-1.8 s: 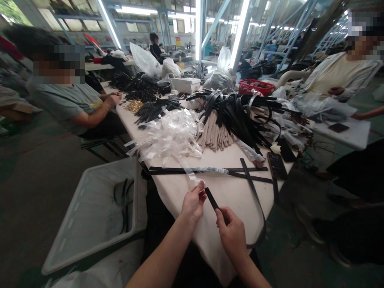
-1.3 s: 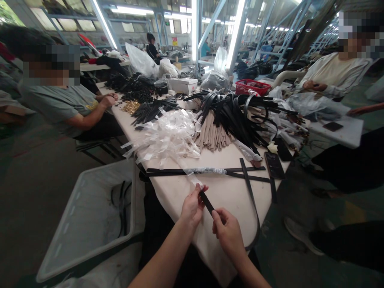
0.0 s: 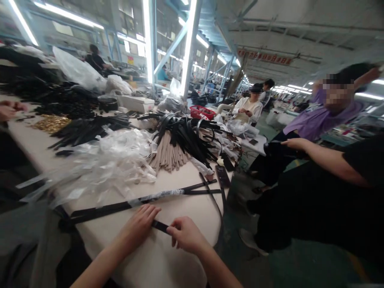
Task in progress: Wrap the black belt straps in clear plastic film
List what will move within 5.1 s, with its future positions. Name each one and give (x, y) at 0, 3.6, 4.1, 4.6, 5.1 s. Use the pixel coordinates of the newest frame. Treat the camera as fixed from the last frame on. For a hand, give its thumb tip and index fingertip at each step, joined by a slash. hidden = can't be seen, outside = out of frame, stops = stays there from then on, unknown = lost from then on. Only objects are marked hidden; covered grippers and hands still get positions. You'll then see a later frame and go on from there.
black belt strap: (162, 227) hidden hidden (195, 224) (191, 223)
clear plastic sleeve: (133, 205) hidden hidden (157, 222) (153, 222)

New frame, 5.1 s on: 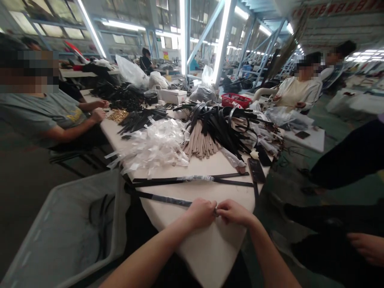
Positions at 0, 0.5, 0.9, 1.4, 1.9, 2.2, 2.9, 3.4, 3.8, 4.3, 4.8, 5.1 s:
black belt strap: (210, 209) (196, 195) (195, 199) (193, 180) (192, 188) (191, 182) (186, 181) hidden hidden hidden hidden hidden
clear plastic sleeve: (177, 202) (200, 195) (203, 199) (200, 179) (194, 187) (198, 181) (194, 181) hidden hidden hidden hidden hidden
black belt strap: hidden hidden hidden hidden hidden hidden (211, 134) (208, 154) (204, 178) (197, 225) (195, 225) (200, 222)
clear plastic sleeve: hidden hidden hidden hidden hidden hidden hidden (148, 153) (155, 158) (176, 191) (176, 184) (177, 184)
left hand: (213, 216)/(212, 210) (166, 200)/(166, 202) (146, 203)/(144, 210) (150, 181)/(147, 180) (177, 190)/(180, 179) (178, 184)/(182, 175) (172, 180)/(175, 174) (149, 158)/(151, 158) (159, 166)/(158, 167) (178, 202)/(178, 204) (185, 197)/(187, 198) (186, 199)/(188, 199)
right hand: (221, 213)/(221, 220) (209, 200)/(208, 188) (186, 198)/(186, 201) (230, 179)/(229, 177) (209, 183)/(207, 173) (213, 144)/(214, 143) (218, 135)/(218, 135) unknown

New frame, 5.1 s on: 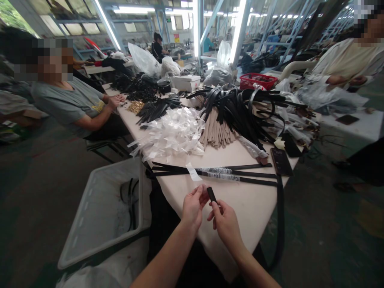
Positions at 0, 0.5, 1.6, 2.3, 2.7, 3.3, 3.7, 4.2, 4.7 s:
black belt strap: (217, 210) (218, 211) (221, 220) (222, 214) (224, 212) (235, 206) (229, 197) (239, 195) (223, 188)
clear plastic sleeve: (193, 172) (192, 174) (190, 182) (189, 189) (179, 196) (188, 198) (186, 191) (196, 187) (211, 186)
left hand: (202, 187)/(204, 186) (203, 185)/(203, 185) (200, 197)/(203, 202) (211, 209)/(214, 219) (213, 208)/(216, 218) (213, 210)/(213, 202) (219, 199)/(219, 196) (220, 193)/(221, 191) (190, 186)/(194, 180)
right hand: (213, 201)/(209, 209) (212, 203)/(209, 210) (212, 215)/(213, 225) (220, 217)/(222, 228) (227, 218)/(228, 228) (237, 207)/(240, 216) (233, 199)/(236, 206) (241, 196)/(242, 201) (250, 192)/(250, 194)

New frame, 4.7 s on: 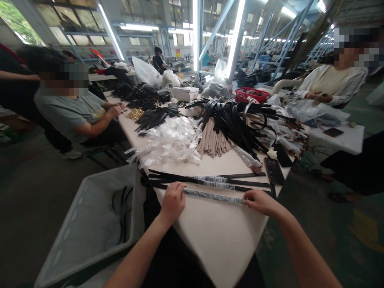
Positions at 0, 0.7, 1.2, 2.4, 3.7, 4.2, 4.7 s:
black belt strap: (219, 198) (209, 199) (208, 182) (206, 183) (214, 188) stops
clear plastic sleeve: (207, 195) (211, 199) (220, 184) (217, 185) (219, 189) stops
left hand: (187, 195)/(191, 189) (156, 200)/(154, 197) (161, 179)/(160, 177) (226, 182)/(227, 172) (166, 154)/(163, 155) (167, 152)/(164, 153) (175, 159)/(175, 163)
right hand: (245, 202)/(245, 204) (184, 197)/(183, 199) (243, 184)/(240, 181) (239, 153)/(239, 154) unknown

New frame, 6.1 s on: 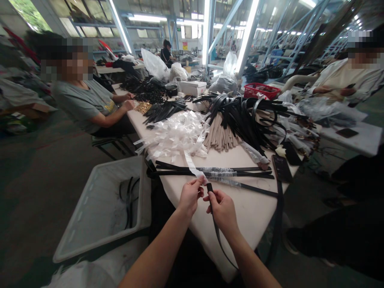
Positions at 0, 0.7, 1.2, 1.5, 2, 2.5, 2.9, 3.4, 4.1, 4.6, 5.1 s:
black belt strap: (216, 224) (219, 220) (226, 222) (224, 218) (222, 212) (232, 215) (235, 213) (237, 208) (240, 207) (232, 195) (217, 191)
clear plastic sleeve: (192, 165) (192, 167) (187, 173) (192, 183) (184, 185) (178, 189) (184, 191) (190, 196) (200, 198) (214, 191) (212, 191)
left hand: (204, 177)/(205, 182) (204, 182)/(205, 190) (201, 189)/(203, 200) (210, 200)/(210, 213) (205, 200)/(207, 213) (207, 197)/(208, 209) (220, 201)/(220, 215) (213, 203)/(214, 204) (221, 207)/(220, 200) (201, 195)/(202, 184) (171, 191)/(170, 188)
right hand: (210, 191)/(207, 195) (211, 192)/(212, 192) (217, 210)/(215, 219) (215, 209)/(215, 217) (215, 211)/(216, 219) (224, 210)/(223, 219) (228, 210)/(230, 220) (236, 211)/(241, 221) (244, 210)/(249, 220) (257, 205)/(261, 212) (185, 198)/(183, 183)

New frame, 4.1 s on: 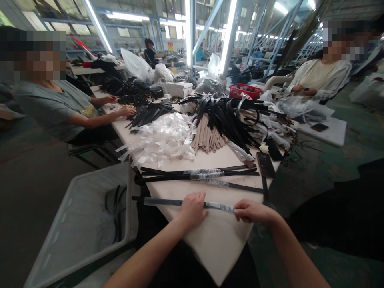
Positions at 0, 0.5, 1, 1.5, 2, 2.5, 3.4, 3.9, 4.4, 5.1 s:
bunch of film-wrapped black straps: (202, 174) (202, 174) (202, 174) (202, 174) (202, 174) (202, 174) (202, 178) (198, 166) (193, 166) (198, 169)
black belt strap: (228, 209) (220, 197) (205, 195) (197, 196) (197, 191) (200, 191) (201, 185) hidden hidden hidden
clear plastic sleeve: (187, 203) (202, 195) (199, 195) (199, 196) (213, 193) (209, 191) (209, 185) hidden hidden hidden
black belt strap: hidden hidden hidden hidden hidden hidden hidden hidden (233, 125) (224, 165)
left hand: (209, 210)/(208, 203) (188, 200)/(189, 189) (156, 200)/(155, 196) (136, 206)/(136, 206) (134, 187)/(133, 188) (231, 197)/(230, 193) (203, 188)/(204, 172) (206, 178)/(207, 163) (192, 169)/(194, 164) (164, 158)/(159, 161)
right hand: (231, 212)/(236, 221) (244, 204)/(248, 211) (171, 206)/(169, 190) (166, 199)/(167, 200) (236, 198)/(230, 192) (240, 191)/(240, 192) (225, 186)/(224, 173) (236, 137)/(239, 137) (236, 135)/(236, 131) (231, 191)/(225, 189)

